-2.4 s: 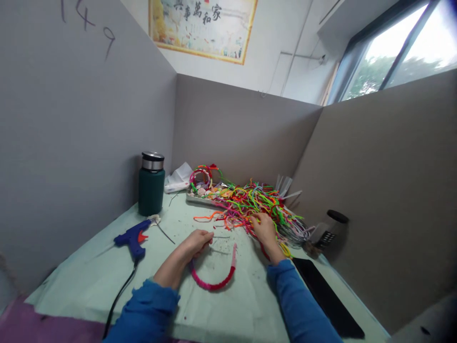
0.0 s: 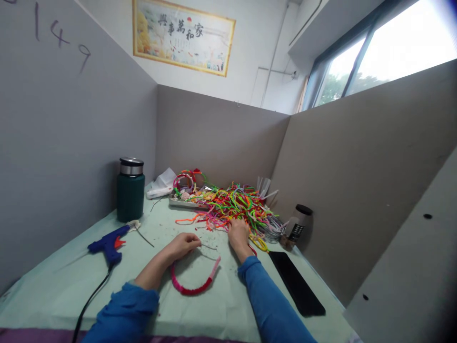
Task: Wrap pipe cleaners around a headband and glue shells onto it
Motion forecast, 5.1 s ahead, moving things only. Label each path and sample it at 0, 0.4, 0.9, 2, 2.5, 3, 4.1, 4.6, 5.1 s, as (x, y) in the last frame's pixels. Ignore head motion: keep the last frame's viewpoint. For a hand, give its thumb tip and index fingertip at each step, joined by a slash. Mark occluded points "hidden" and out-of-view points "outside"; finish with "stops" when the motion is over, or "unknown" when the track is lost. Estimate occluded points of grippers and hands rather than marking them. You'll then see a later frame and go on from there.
pipe-cleaner-wrapped headband: (190, 292) (190, 294) (189, 296) (190, 295) (189, 295) (191, 299) stops
pale pink pipe cleaner: hidden hidden (247, 212) (217, 226) (213, 230) (237, 216) (233, 216) stops
left hand: (205, 242)/(200, 248) (204, 244)/(199, 249) (204, 246)/(200, 250) (204, 243)/(198, 251) (201, 230)/(201, 243) (204, 248)/(201, 252) (203, 232)/(200, 248) (208, 243)/(201, 251) (206, 250)/(200, 251)
right hand: (231, 224)/(229, 225) (233, 221)/(232, 222) (248, 210)/(247, 214) (209, 238)/(209, 243) (207, 239)/(208, 246) (235, 224)/(237, 226) (207, 231)/(210, 236) stops

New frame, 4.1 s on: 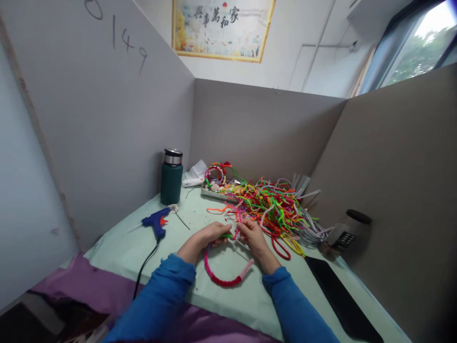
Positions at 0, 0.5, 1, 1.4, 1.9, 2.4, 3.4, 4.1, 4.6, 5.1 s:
orange pipe cleaner: (217, 211) (217, 211) (217, 211) (217, 211) (213, 212) (241, 196) (244, 223) (239, 228) (243, 228) (245, 229)
bright pink pipe cleaner: (238, 218) (237, 219) (239, 217) (256, 203) hidden hidden hidden hidden hidden hidden
left hand: (235, 224)/(231, 238) (240, 234)/(232, 241) (238, 242)/(231, 241) (235, 221)/(233, 239) (236, 245)/(231, 247) (235, 241)/(234, 243) (233, 236)/(233, 233) (221, 230)/(229, 222) (219, 234)/(226, 228) (217, 231)/(224, 225)
right hand: (238, 223)/(241, 229) (236, 222)/(239, 227) (238, 222)/(240, 227) (255, 205)/(256, 207) (218, 213)/(218, 211) (243, 205)/(239, 202) (254, 213)/(255, 213) (249, 223)/(251, 222) (258, 218)/(262, 221) unknown

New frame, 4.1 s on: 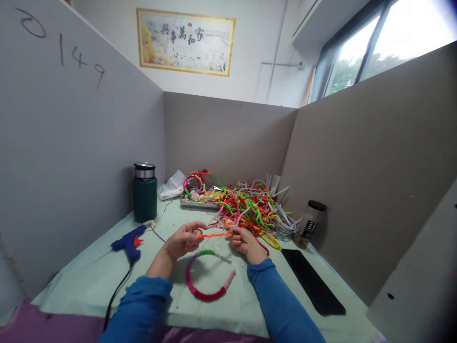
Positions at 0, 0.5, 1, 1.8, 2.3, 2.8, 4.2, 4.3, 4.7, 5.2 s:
orange pipe cleaner: (217, 234) (221, 233) (220, 234) (218, 222) (227, 208) (223, 214) stops
left hand: (199, 240)/(206, 230) (196, 244)/(203, 236) (194, 241)/(200, 234) (212, 241)/(212, 236) (214, 240)/(213, 244) (214, 238)/(212, 244) (210, 248)/(212, 248) (211, 246)/(214, 247) (215, 243)/(214, 250) (215, 245)/(213, 250)
right hand: (229, 227)/(230, 226) (238, 221)/(241, 223) unknown

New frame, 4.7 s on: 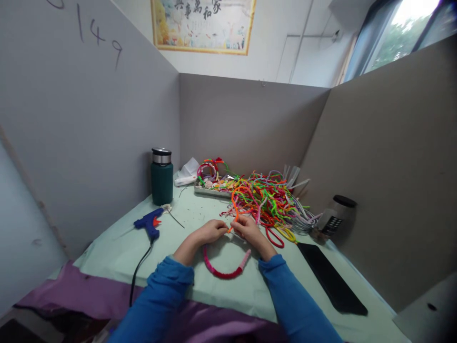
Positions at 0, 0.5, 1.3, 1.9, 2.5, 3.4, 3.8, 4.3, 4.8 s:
pipe-cleaner-wrapped headband: (224, 275) (222, 275) (227, 270) (228, 268) (229, 266) (227, 253) (226, 252) (224, 258) (224, 279)
orange pipe cleaner: (235, 202) (236, 202) (235, 208) (235, 199) (237, 201) (250, 214) (250, 215) (253, 212) (252, 211)
left hand: (229, 230)/(228, 236) (229, 232)/(227, 236) (234, 224)/(233, 228) (233, 224)/(234, 225) (233, 222)/(235, 225) (222, 210)/(221, 214) (223, 214)/(220, 218) (226, 220)/(223, 224) (233, 232)/(233, 236)
right hand: (231, 223)/(235, 228) (231, 223)/(236, 228) (235, 215)/(235, 218) (239, 211)/(237, 210) (234, 213)/(234, 214) (234, 217)/(233, 219) (236, 215)/(235, 214) (239, 216)/(234, 214) (240, 216)/(235, 216)

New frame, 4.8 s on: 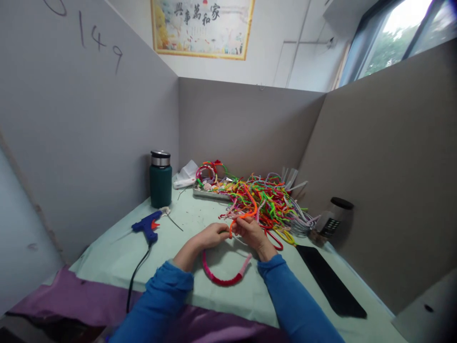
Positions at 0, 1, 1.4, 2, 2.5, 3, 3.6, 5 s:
pipe-cleaner-wrapped headband: (223, 283) (226, 274) (227, 275) (231, 259) (229, 250) (226, 246) (226, 275) (230, 253)
orange pipe cleaner: (251, 213) (245, 215) (246, 213) (246, 215) (243, 220) (248, 217) (252, 214) (238, 216)
left hand: (232, 235)/(232, 239) (231, 228)/(231, 232) (232, 228)/(230, 234) (224, 215)/(223, 222) (224, 214)/(221, 219) (225, 220)/(221, 226) (229, 231)/(228, 236) (223, 213)/(223, 219)
right hand: (239, 219)/(233, 219) (240, 215)/(238, 218) (239, 215)/(237, 220) (232, 223)/(233, 225) (228, 227)/(228, 234) (232, 222)/(230, 219) (237, 218)/(234, 222) (232, 222)/(232, 227)

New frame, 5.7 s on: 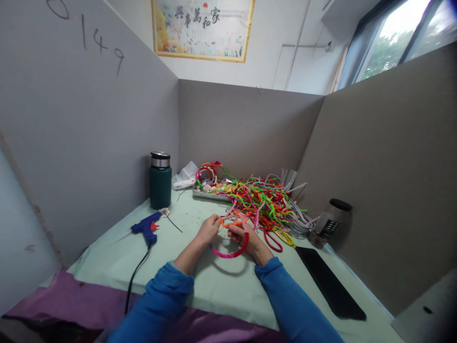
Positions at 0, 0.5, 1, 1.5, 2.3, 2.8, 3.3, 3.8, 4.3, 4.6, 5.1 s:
pipe-cleaner-wrapped headband: (230, 256) (229, 260) (227, 270) (227, 274) (230, 277) (229, 263) (229, 260) (227, 261) (226, 272) (226, 280) (226, 278)
orange pipe cleaner: (236, 223) (237, 222) (246, 224) (248, 223) (246, 216) (244, 215) (243, 215) (239, 215) (241, 221) (239, 219) (242, 221)
left hand: (222, 219)/(222, 224) (224, 223)/(227, 227) (224, 228)/(228, 233) (227, 233)/(228, 238) (234, 231)/(234, 223) (227, 218)/(225, 223) (228, 224)/(231, 224) (225, 223)/(228, 228) (232, 232)/(231, 239) stops
right hand: (230, 226)/(228, 232) (232, 223)/(229, 227) (240, 217)/(240, 216) (234, 226)/(230, 223) (232, 222)/(233, 228) (232, 225)/(232, 229) (232, 222)/(235, 236) (232, 224)/(230, 225) (239, 226)/(235, 218) stops

